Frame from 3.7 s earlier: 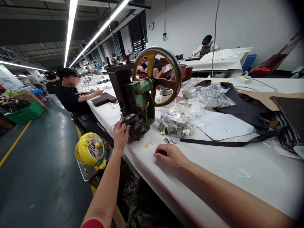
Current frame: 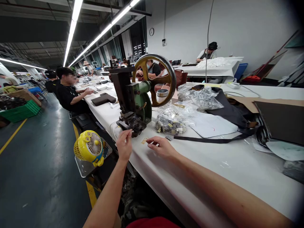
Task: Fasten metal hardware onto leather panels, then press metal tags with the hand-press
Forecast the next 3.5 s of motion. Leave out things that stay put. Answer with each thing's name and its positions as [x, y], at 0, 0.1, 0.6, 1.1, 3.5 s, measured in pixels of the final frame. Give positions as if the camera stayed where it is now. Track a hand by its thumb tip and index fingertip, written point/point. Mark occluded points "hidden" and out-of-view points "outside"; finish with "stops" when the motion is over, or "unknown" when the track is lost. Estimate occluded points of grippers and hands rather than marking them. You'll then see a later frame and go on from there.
small metal tag: [130, 132] [124, 126] [123, 122] [124, 120] [123, 123]
left hand: [131, 133]/[132, 130] [125, 127]/[126, 125] [125, 122]/[124, 120] [128, 122]/[129, 121] [127, 119]/[129, 121]
right hand: [148, 145]/[146, 143] [148, 148]/[146, 147] [148, 149]/[146, 148] [148, 149]/[146, 149] [151, 94]/[156, 76]

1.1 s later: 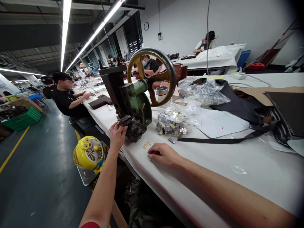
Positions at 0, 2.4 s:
right hand: [150, 156]/[148, 155] [148, 94]/[152, 74]

